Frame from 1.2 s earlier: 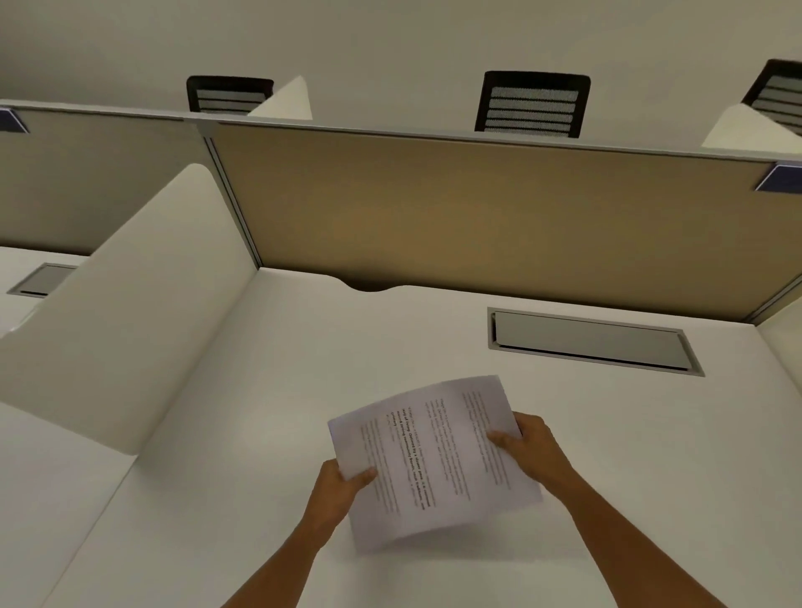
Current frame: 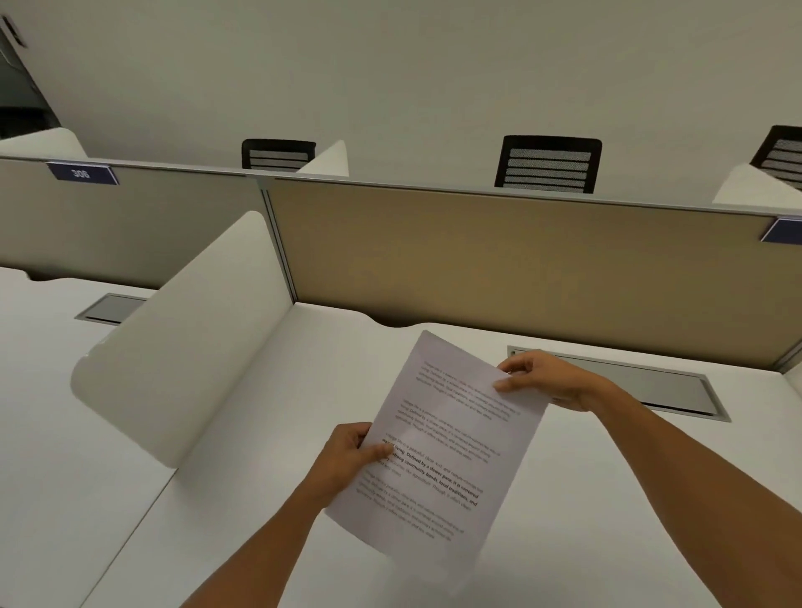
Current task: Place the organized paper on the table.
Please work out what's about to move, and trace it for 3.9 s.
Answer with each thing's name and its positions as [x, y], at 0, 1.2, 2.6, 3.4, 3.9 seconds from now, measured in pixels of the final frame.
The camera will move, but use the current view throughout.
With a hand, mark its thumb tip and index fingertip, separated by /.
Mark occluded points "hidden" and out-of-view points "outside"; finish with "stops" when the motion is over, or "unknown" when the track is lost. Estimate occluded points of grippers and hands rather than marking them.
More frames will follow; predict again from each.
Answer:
stack of printed white paper: [439, 456] [313, 367] [304, 356] stops
left hand: [396, 444]/[398, 436] [282, 374]/[283, 373] [255, 381]/[257, 374] [257, 383]/[263, 373] [258, 385]/[264, 378]
right hand: [495, 385]/[490, 384] [351, 417]/[353, 412] [318, 390]/[318, 389] [319, 399]/[325, 396] [318, 398]/[324, 393]

